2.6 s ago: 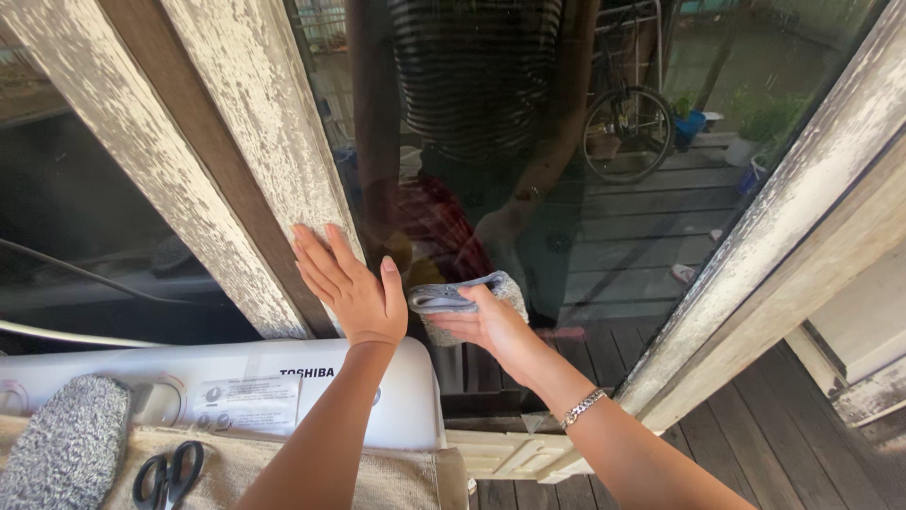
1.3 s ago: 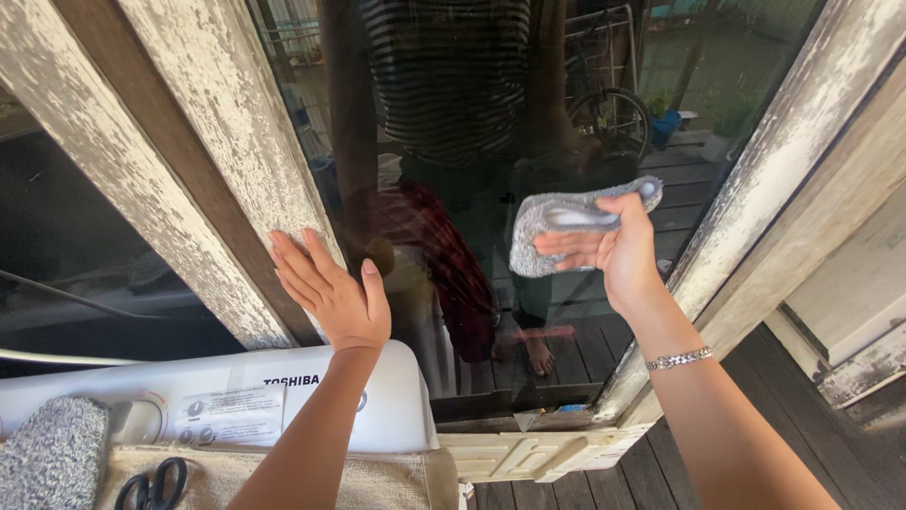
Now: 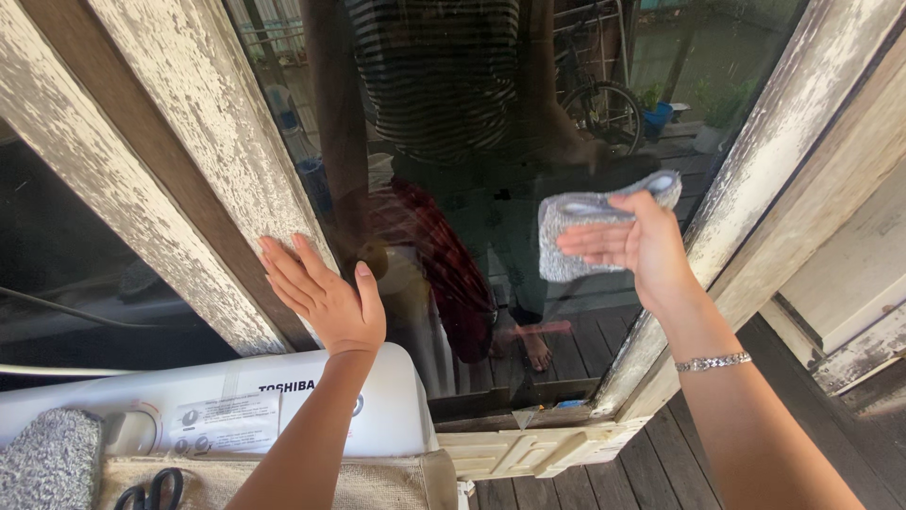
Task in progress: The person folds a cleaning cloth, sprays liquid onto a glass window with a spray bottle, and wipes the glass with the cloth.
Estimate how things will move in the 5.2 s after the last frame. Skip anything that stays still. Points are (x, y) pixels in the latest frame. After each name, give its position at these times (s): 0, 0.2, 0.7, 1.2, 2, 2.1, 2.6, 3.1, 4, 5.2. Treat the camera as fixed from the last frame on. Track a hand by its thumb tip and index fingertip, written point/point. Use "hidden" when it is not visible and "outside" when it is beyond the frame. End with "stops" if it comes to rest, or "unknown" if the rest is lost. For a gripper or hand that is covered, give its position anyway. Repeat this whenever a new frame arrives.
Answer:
folded gray microfiber cloth: (603, 228) (596, 188) (478, 233) (483, 330) (414, 243) (413, 244) (443, 297) (482, 300) (546, 225) (600, 301)
left hand: (358, 263)/(291, 236) (358, 264)/(291, 235) (356, 266)/(290, 234) (355, 264)/(289, 234) (361, 282)/(302, 242) stops
right hand: (619, 196)/(576, 221) (618, 156)/(561, 186) (485, 210)/(447, 234) (473, 324)/(466, 334) (422, 220)/(393, 239) (416, 222)/(381, 243) (443, 283)/(418, 295) (483, 278)/(467, 294) (570, 189)/(536, 215) (613, 276)/(592, 292)

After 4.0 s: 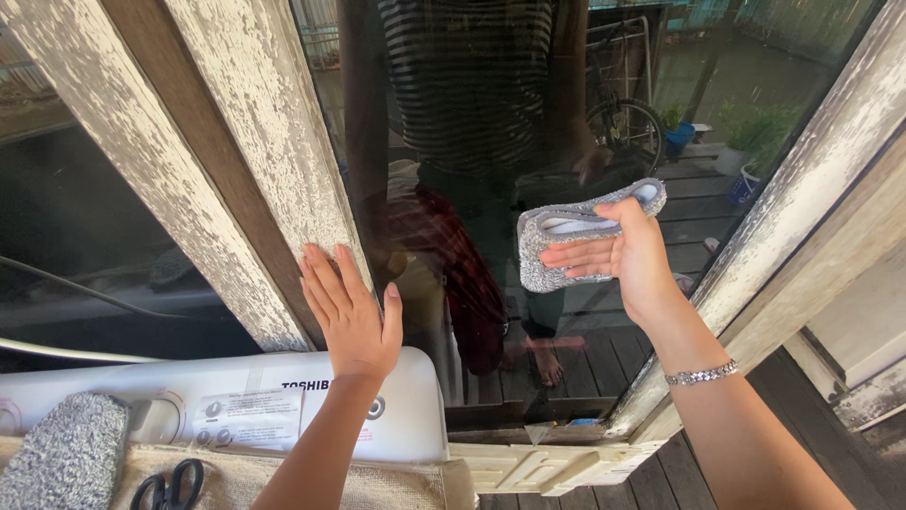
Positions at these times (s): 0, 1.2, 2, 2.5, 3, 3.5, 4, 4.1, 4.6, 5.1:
folded gray microfiber cloth: (585, 237) (628, 317) (607, 243) (521, 246) (530, 348) (518, 303) (479, 197) (477, 200) (500, 245) (567, 225)
right hand: (612, 202)/(573, 226) (644, 292)/(620, 307) (633, 208)/(583, 233) (534, 220)/(493, 246) (533, 330)/(523, 337) (531, 276)/(512, 287) (498, 153)/(448, 195) (496, 159)/(466, 187) (501, 219)/(483, 246) (586, 187)/(550, 217)

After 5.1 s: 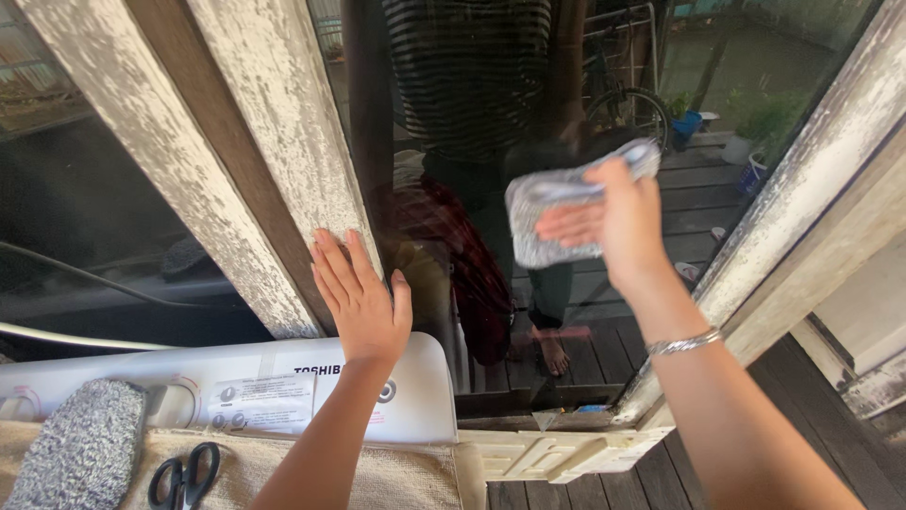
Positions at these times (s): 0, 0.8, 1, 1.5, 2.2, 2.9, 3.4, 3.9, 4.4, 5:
folded gray microfiber cloth: (578, 205) (605, 228) (593, 259) (597, 217) (578, 237) (570, 201) (548, 223) (547, 242) (552, 289) (543, 275)
right hand: (597, 166)/(560, 198) (633, 200)/(593, 231) (614, 233)/(594, 245) (623, 179)/(591, 204) (593, 208)/(571, 235) (590, 168)/(562, 193) (560, 197)/(542, 220) (550, 220)/(531, 246) (541, 277)/(531, 300) (549, 247)/(535, 270)

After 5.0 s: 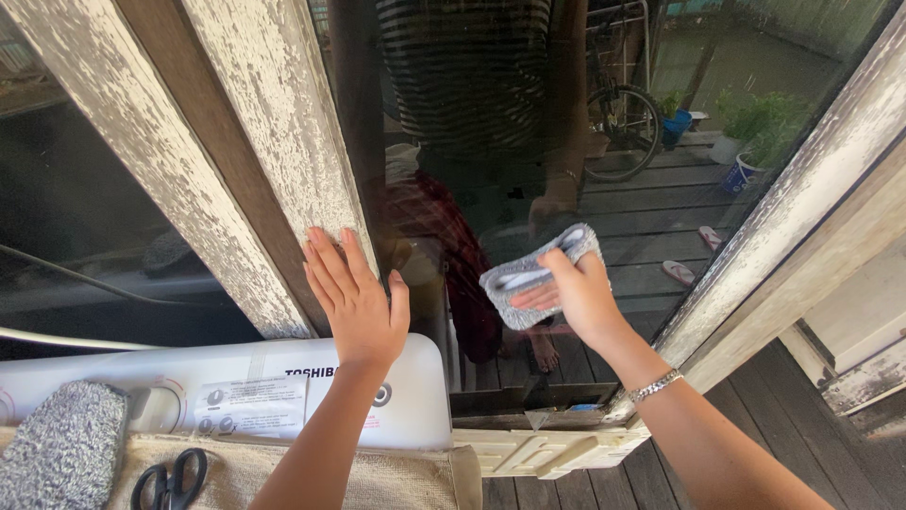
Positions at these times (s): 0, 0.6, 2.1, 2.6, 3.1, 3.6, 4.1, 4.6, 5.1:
folded gray microfiber cloth: (541, 278) (569, 202) (544, 277) (545, 277) (547, 266) (570, 191) (541, 268) (539, 266) (577, 202)
right hand: (547, 251)/(532, 273) (593, 169)/(543, 204) (553, 253)/(537, 271) (555, 254)/(537, 272) (560, 236)/(539, 260) (597, 156)/(577, 170) (548, 248)/(532, 266) (552, 238)/(535, 257) (602, 182)/(537, 206)

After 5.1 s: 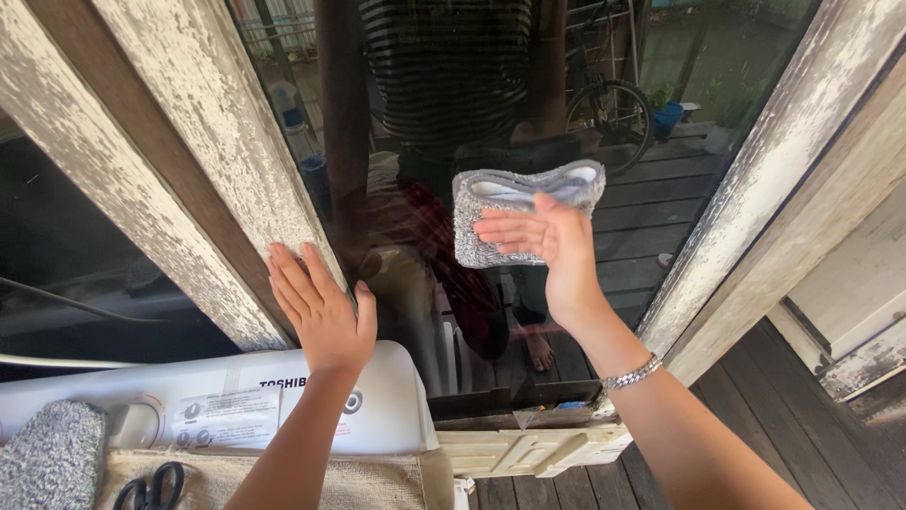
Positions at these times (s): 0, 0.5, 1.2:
folded gray microfiber cloth: (524, 213) (532, 198) (474, 248)
right hand: (543, 194)/(489, 217) (486, 244)/(477, 201) (474, 305)/(429, 274)

